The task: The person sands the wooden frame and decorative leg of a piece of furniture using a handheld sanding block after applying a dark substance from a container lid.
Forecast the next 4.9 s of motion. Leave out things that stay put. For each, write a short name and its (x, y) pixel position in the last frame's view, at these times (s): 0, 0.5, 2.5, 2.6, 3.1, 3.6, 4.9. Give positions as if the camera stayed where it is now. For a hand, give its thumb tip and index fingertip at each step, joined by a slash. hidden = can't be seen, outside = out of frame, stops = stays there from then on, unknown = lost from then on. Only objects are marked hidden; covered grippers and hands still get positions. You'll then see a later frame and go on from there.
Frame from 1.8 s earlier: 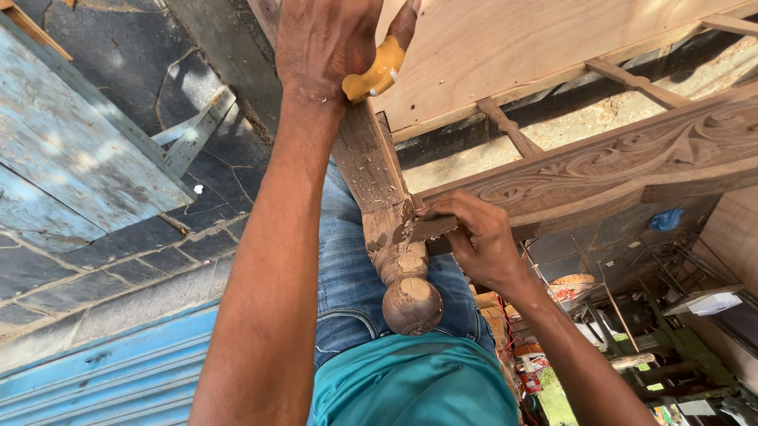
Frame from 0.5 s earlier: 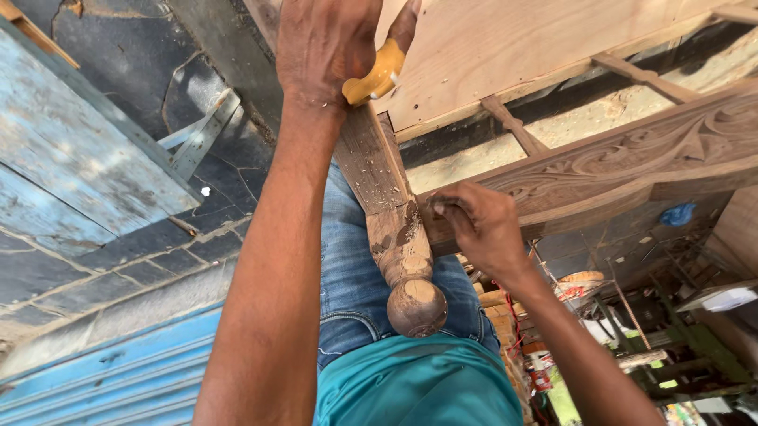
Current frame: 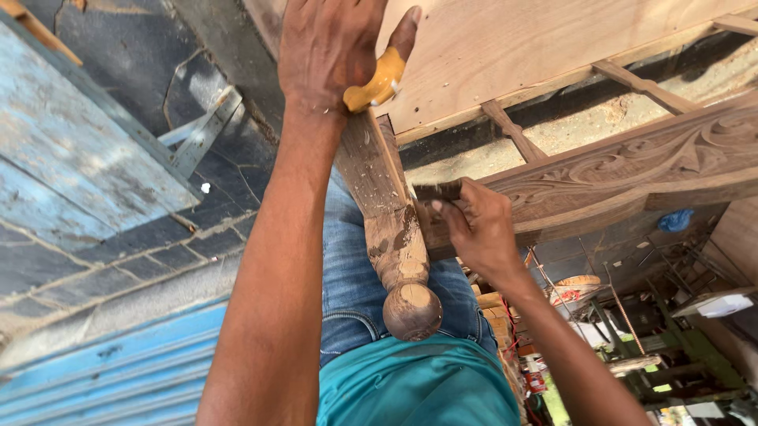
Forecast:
flat metal scraper blade: (437, 191) (440, 230) (445, 224) (446, 228) (439, 199) (398, 231) (394, 212)
left hand: (406, 12)/(373, 1) (407, 11)/(365, 18) (375, 22)/(363, 23) unknown
right hand: (438, 201)/(430, 194) (451, 231)/(433, 223) (455, 215)/(433, 209) (452, 223)/(430, 216) (445, 210)/(441, 203) (430, 236)/(423, 229) (419, 232)/(424, 230)

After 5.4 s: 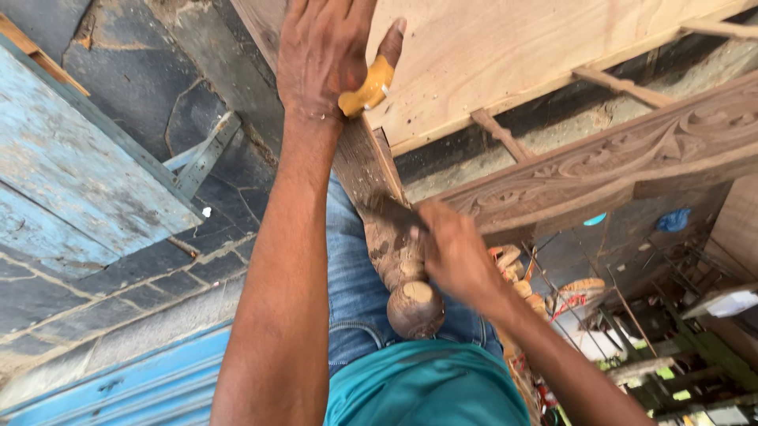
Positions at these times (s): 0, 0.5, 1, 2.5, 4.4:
flat metal scraper blade: (396, 213) (407, 186) (411, 198) (664, 118) (407, 192)
left hand: (393, 21)/(361, 2) (396, 15)/outside (392, 20)/outside (303, 153)/(286, 119) (380, 12)/outside
right hand: (423, 226)/(425, 223) (428, 214)/(430, 205) (429, 220)/(435, 213) (623, 141)/(620, 144) (434, 210)/(431, 205)

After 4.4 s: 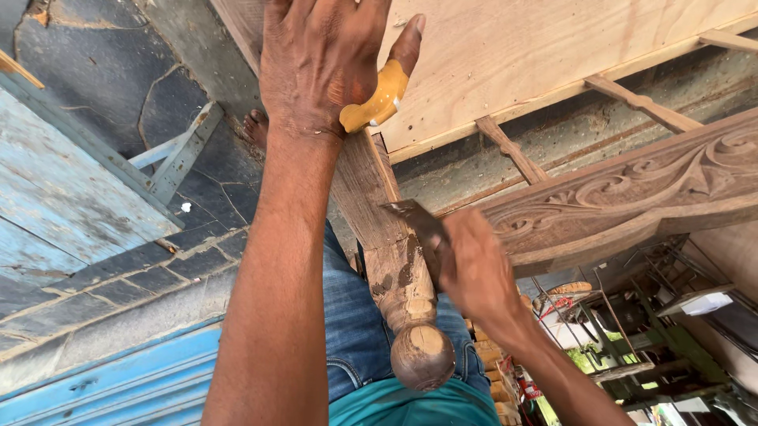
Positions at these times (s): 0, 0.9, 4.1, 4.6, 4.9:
flat metal scraper blade: (417, 222) (477, 239) (445, 247) (594, 251) (544, 253)
right hand: (446, 244)/(443, 239) (488, 262)/(483, 263) (490, 255)/(427, 262) (590, 283)/(576, 248) (541, 289)/(547, 260)

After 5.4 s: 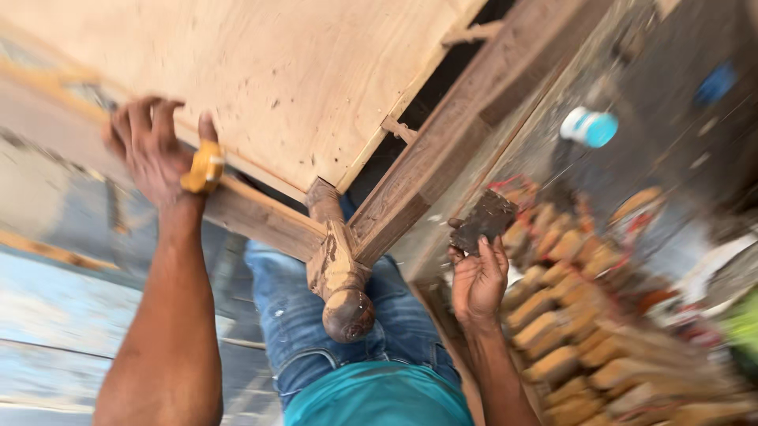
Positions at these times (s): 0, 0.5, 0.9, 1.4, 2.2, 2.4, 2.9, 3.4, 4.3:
flat metal scraper blade: (483, 221) (509, 329) outside (327, 288) (312, 318) (323, 313) (308, 271) (330, 317) (337, 291)
left hand: (200, 132)/(183, 114) (213, 124)/(194, 118) (216, 176)/(206, 158) (270, 171)/(250, 163) (298, 197)/(267, 181) (299, 196)/(268, 180) (291, 184)/(265, 168) stops
right hand: (483, 239)/(483, 217) (508, 355)/(495, 319) outside (312, 293)/(332, 285) (307, 337)/(298, 319) (315, 322)/(312, 311) (295, 279)/(293, 283) (320, 317)/(322, 320) (338, 303)/(341, 281)

